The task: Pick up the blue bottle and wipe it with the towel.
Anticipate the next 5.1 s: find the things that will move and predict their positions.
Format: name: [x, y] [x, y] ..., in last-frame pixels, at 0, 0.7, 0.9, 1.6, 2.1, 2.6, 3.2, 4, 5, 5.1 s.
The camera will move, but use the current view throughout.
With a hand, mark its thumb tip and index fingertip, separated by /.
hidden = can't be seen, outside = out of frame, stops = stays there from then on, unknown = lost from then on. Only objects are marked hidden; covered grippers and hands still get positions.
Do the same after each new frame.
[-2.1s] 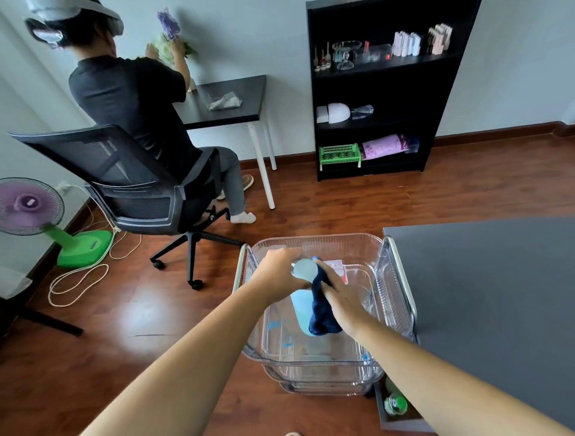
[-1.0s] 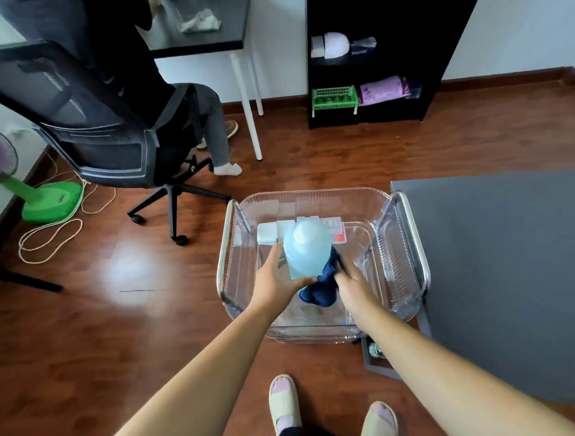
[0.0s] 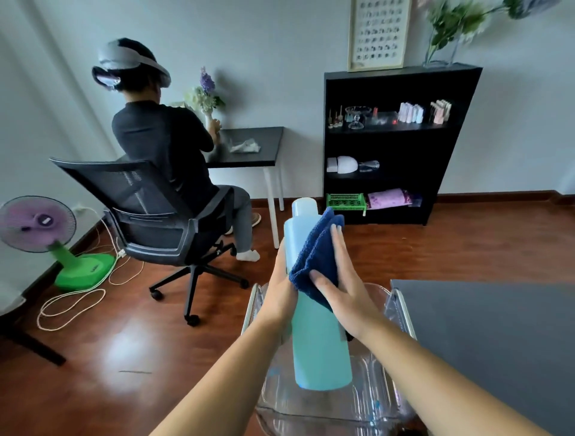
light blue plastic bottle: [315, 301] [325, 279] [298, 253] [311, 247] [345, 253] [338, 242] [335, 232] [341, 231] [359, 225] [357, 226]
dark blue towel: [317, 259] [323, 224] [333, 304] [340, 267] [357, 190] [350, 230] [353, 258] [354, 246] [375, 166] [372, 154]
left hand: [317, 254]/[309, 234] [310, 247]/[320, 232] [283, 227]/[293, 217] [303, 222]/[313, 218] [345, 231]/[339, 199] [336, 218]/[341, 190] [323, 211]/[322, 182] [332, 213]/[327, 183] [362, 223]/[344, 180] [365, 230]/[344, 182]
right hand: [308, 270]/[331, 224] [320, 232]/[332, 188] [311, 284]/[324, 231] [318, 253]/[333, 203] [348, 192]/[368, 149] [342, 239]/[357, 189] [342, 268]/[368, 211] [341, 266]/[365, 205] [359, 177]/[396, 125] [361, 157]/[393, 113]

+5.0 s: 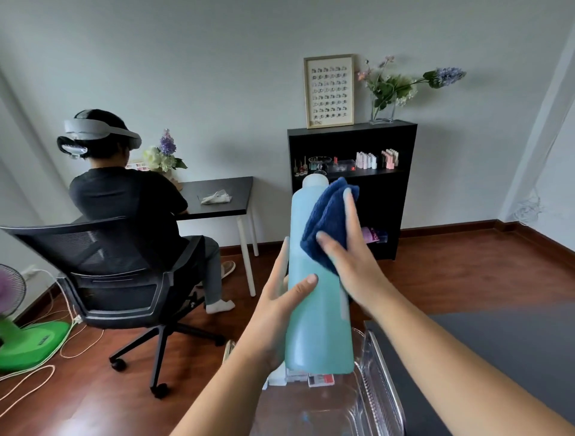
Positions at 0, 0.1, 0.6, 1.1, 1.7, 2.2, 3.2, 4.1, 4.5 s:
light blue plastic bottle: [318, 277] [317, 277] [303, 264] [308, 269] [314, 271] [318, 286] [296, 281] [290, 270] [297, 304]
dark blue towel: [327, 223] [324, 212] [314, 288] [327, 259] [333, 250] [323, 218] [315, 277] [331, 319] [353, 354]
left hand: [319, 275]/[302, 236] [322, 282]/[302, 238] [292, 256]/[290, 226] [304, 263]/[298, 234] [305, 260]/[292, 240] [313, 259]/[301, 233] [299, 263]/[282, 240] [307, 261]/[265, 223] [304, 357]/[316, 263]
right hand: [314, 234]/[340, 188] [315, 216]/[337, 177] [303, 298]/[327, 241] [318, 259]/[328, 220] [323, 241]/[321, 216] [315, 229]/[329, 190] [308, 270]/[308, 236] [307, 275]/[309, 241] [317, 286]/[303, 286]

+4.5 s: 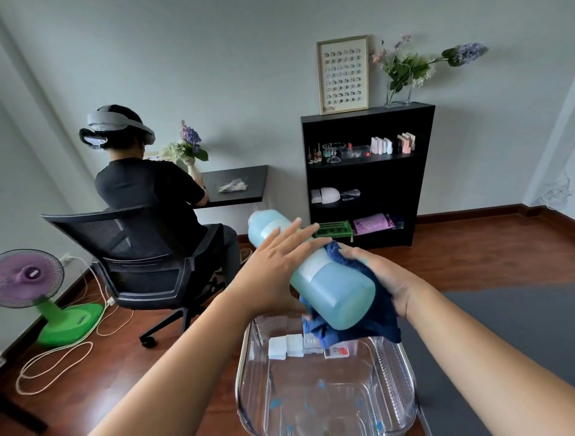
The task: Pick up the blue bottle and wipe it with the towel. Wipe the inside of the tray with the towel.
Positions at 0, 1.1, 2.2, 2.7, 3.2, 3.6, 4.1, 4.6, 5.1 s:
light blue plastic bottle: [313, 269] [288, 286] [314, 275] [315, 251] [313, 254] [321, 253] [323, 262] [297, 275] [280, 325]
dark blue towel: [364, 310] [327, 265] [345, 326] [346, 282] [323, 234] [340, 231] [337, 222] [346, 334] [323, 391]
left hand: [320, 317]/[330, 233] [316, 300]/[295, 264] [299, 289]/[333, 259] [330, 262]/[296, 224] [329, 279]/[301, 226] [329, 285]/[305, 227] [337, 285]/[320, 250] [324, 309]/[290, 277] [298, 355]/[275, 326]
right hand: [331, 252]/[318, 253] [323, 263]/[314, 235] [335, 261]/[316, 276] [330, 263]/[336, 228] [314, 237]/[316, 197] [325, 204]/[327, 179] [322, 196]/[315, 181] [335, 296]/[324, 296] [315, 372]/[306, 355]

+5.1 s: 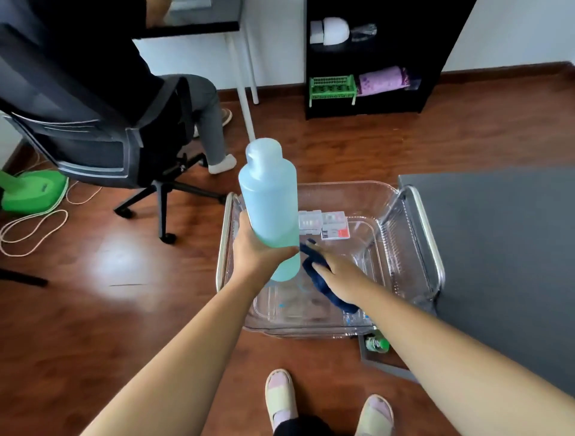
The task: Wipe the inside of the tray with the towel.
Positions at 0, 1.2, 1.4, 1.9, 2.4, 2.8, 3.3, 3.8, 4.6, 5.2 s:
light blue plastic bottle: [272, 211] [305, 219] [314, 224] stops
dark blue towel: [322, 279] [345, 287] [350, 284] [351, 285] [350, 274] [362, 302] [369, 304] [372, 314] [358, 291] [297, 310]
left hand: [297, 248]/[266, 212] [320, 250]/[300, 218] [324, 256]/[307, 225] [314, 273]/[289, 227] [252, 252]/[242, 212] [232, 246]/[232, 204] [257, 254]/[234, 208] [250, 253]/[237, 209] [233, 247]/[236, 205] [237, 244]/[234, 211]
right hand: [313, 261]/[303, 242] [358, 289]/[343, 293] [363, 289]/[349, 290] [368, 291]/[344, 289] [359, 283]/[344, 268] [375, 303]/[361, 313] [384, 303]/[370, 310] [382, 309]/[363, 314] [371, 287]/[357, 292] [316, 315]/[314, 321]

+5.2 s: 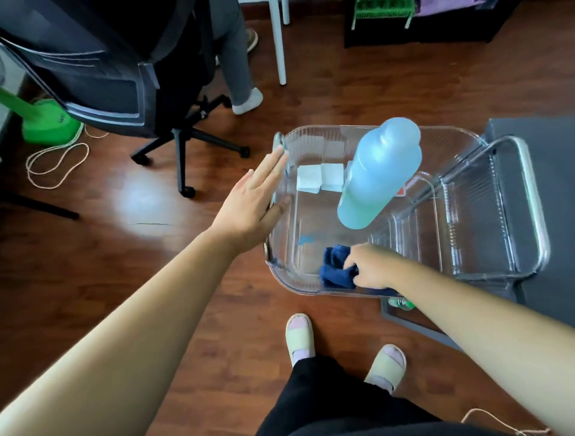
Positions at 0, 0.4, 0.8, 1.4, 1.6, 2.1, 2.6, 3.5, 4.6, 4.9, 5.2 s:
light blue plastic bottle: [377, 175] [377, 175] [377, 175] [377, 175] [377, 175] [377, 175] [377, 175] [377, 175] [339, 198] [319, 206] [316, 205]
dark blue towel: [341, 269] [298, 232] [298, 229] [293, 262] [378, 276] [306, 271] [391, 279] [378, 261] [402, 258] [384, 259] [352, 231]
left hand: [287, 194]/[283, 153] [276, 193]/[284, 155] [276, 194]/[285, 156] [275, 193]/[287, 157] [274, 191]/[287, 155] [270, 195]/[284, 151] [271, 196]/[284, 151] [272, 194]/[285, 150] [363, 213]/[326, 164] [343, 225]/[301, 165] [331, 237]/[292, 164]
right hand: [362, 276]/[362, 283] [317, 229]/[300, 222] [313, 229]/[307, 226] [299, 269]/[302, 269] [386, 275]/[395, 278] [314, 279]/[307, 280] [401, 274]/[399, 287] [398, 266]/[383, 266] [428, 260]/[404, 255] [409, 261]/[389, 256] [362, 230]/[357, 228]

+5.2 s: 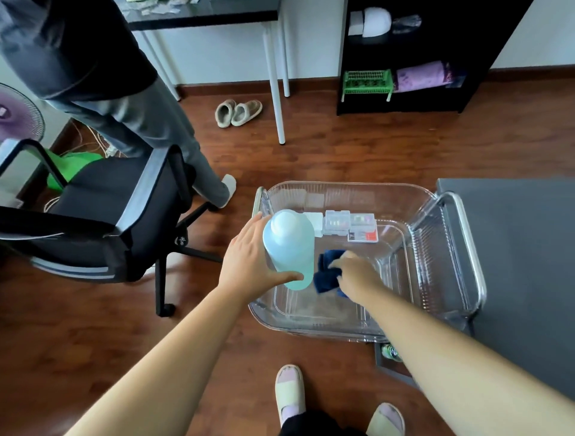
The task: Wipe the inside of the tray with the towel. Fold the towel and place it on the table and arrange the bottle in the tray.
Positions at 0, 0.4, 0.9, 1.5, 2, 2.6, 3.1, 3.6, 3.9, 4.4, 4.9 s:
dark blue towel: [329, 273] [364, 274] [368, 308] [365, 310] [372, 309] [379, 306] [456, 252] outside outside outside [572, 354]
left hand: [301, 276]/[270, 213] [303, 271]/[275, 219] [302, 269]/[272, 216] [303, 270]/[272, 217] [343, 312]/[321, 268] [366, 299]/[367, 272] [441, 235]/[430, 229] outside outside outside/[572, 283] outside/[541, 305]
right hand: [337, 273]/[333, 271] [380, 281]/[367, 266] [386, 303]/[371, 305] [378, 308]/[360, 300] [389, 295]/[379, 282] [383, 292]/[383, 285] [470, 249]/[461, 227] outside outside outside outside

